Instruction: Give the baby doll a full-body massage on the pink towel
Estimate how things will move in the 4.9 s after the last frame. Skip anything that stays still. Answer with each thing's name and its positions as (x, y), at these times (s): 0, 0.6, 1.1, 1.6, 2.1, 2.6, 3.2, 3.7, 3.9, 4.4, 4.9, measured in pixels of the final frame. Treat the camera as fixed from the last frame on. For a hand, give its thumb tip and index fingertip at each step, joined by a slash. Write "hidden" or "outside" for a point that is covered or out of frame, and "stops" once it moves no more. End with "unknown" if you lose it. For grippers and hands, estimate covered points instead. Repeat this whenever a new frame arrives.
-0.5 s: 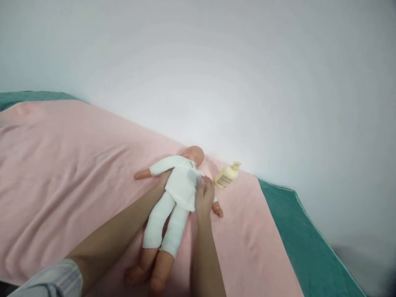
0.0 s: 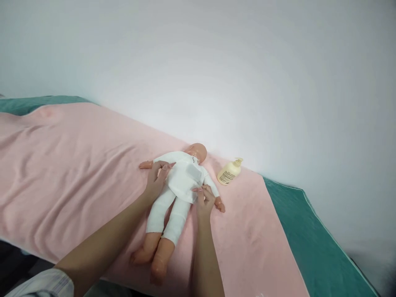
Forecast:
left hand: (166, 167)/(169, 169) (184, 185)/(176, 195) (183, 183)/(180, 190) (182, 181)/(183, 183) (182, 180)/(185, 179) (189, 166)/(190, 170) (190, 165)/(191, 167) (189, 167)/(190, 168) (188, 167)/(191, 164) (189, 167)/(191, 163) (173, 197)/(177, 191)
right hand: (200, 188)/(192, 190) (190, 193)/(182, 196) (190, 191)/(183, 191) (191, 191)/(186, 187) (190, 191)/(190, 182) (202, 170)/(196, 171) (196, 167)/(191, 169) (194, 169)/(191, 168) (192, 169)/(192, 165) (196, 169)/(196, 164) (187, 191)/(179, 192)

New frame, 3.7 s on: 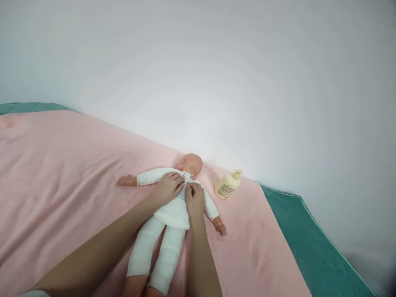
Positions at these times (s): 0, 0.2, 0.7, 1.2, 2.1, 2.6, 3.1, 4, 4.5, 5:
left hand: (184, 183)/(185, 184) (183, 183)/(185, 178) (183, 184)/(185, 179) (164, 228)/(169, 218) (172, 208)/(171, 208) (177, 200)/(168, 203) (179, 193)/(170, 199) (183, 186)/(183, 183) (183, 187)/(183, 182) (183, 187)/(183, 180)
right hand: (190, 185)/(185, 184) (187, 185)/(186, 180) (192, 186)/(192, 179) (182, 217)/(172, 218) (184, 210)/(175, 212) (186, 206)/(179, 207) (186, 206)/(182, 201) (191, 184)/(186, 186) (189, 183)/(184, 184) (188, 184)/(183, 183)

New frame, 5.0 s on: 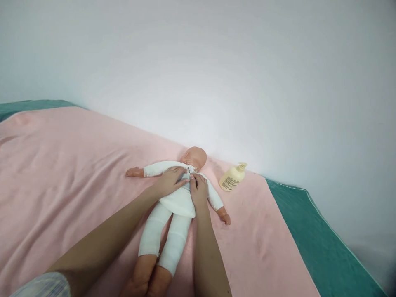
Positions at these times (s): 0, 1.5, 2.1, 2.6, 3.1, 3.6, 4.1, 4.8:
left hand: (188, 179)/(188, 173) (174, 201)/(175, 204) (174, 194)/(177, 198) (181, 191)/(180, 193) (184, 187)/(182, 191) (188, 175)/(188, 173) (188, 178)/(188, 173) (188, 179)/(188, 172)
right hand: (193, 176)/(189, 175) (188, 200)/(180, 207) (192, 193)/(184, 198) (194, 190)/(186, 193) (195, 189)/(188, 192) (198, 172)/(192, 177) (194, 176)/(191, 174) (192, 175)/(188, 174)

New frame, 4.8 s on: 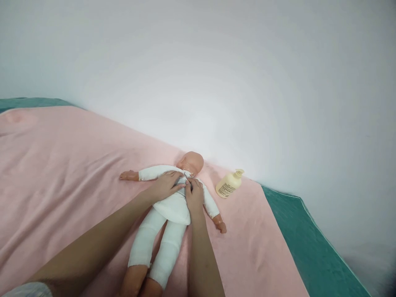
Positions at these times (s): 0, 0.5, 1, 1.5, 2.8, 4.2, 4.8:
left hand: (184, 184)/(184, 177) (185, 184)/(185, 175) (184, 184)/(185, 171) (181, 179)/(183, 171) (172, 213)/(177, 208) (184, 180)/(186, 180) (183, 181)/(185, 178)
right hand: (189, 181)/(185, 179) (188, 181)/(186, 176) (189, 181)/(188, 174) (199, 186)/(194, 182) (183, 201)/(186, 211) (189, 185)/(186, 181) (187, 184)/(185, 179)

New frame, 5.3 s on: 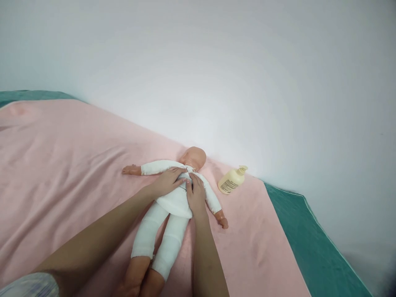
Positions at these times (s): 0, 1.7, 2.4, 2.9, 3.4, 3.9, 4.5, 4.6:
right hand: (190, 179)/(188, 173) (177, 208)/(176, 213) (186, 195)/(183, 199) (187, 191)/(183, 196) (192, 185)/(189, 189) (190, 180)/(187, 179) (192, 176)/(188, 177) (192, 176)/(188, 176)

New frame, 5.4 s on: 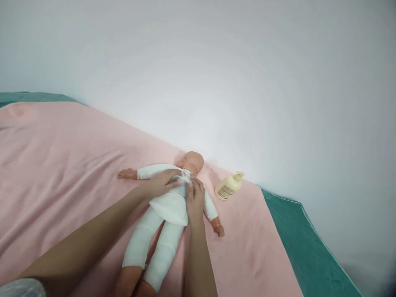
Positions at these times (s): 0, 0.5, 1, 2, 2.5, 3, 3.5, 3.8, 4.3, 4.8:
left hand: (182, 182)/(184, 175) (170, 217)/(173, 216) (170, 209)/(172, 208) (176, 198)/(176, 198) (182, 183)/(176, 188) (181, 181)/(182, 180) (182, 184)/(184, 178) (182, 184)/(184, 175) (182, 181)/(183, 170) (169, 217)/(174, 212)
right hand: (193, 182)/(190, 177) (178, 211)/(186, 224) (180, 204)/(178, 214) (186, 193)/(179, 197) (191, 188)/(185, 192) (190, 180)/(185, 181) (188, 180)/(185, 178) (188, 180)/(186, 177) (189, 181)/(189, 175) (182, 211)/(176, 213)

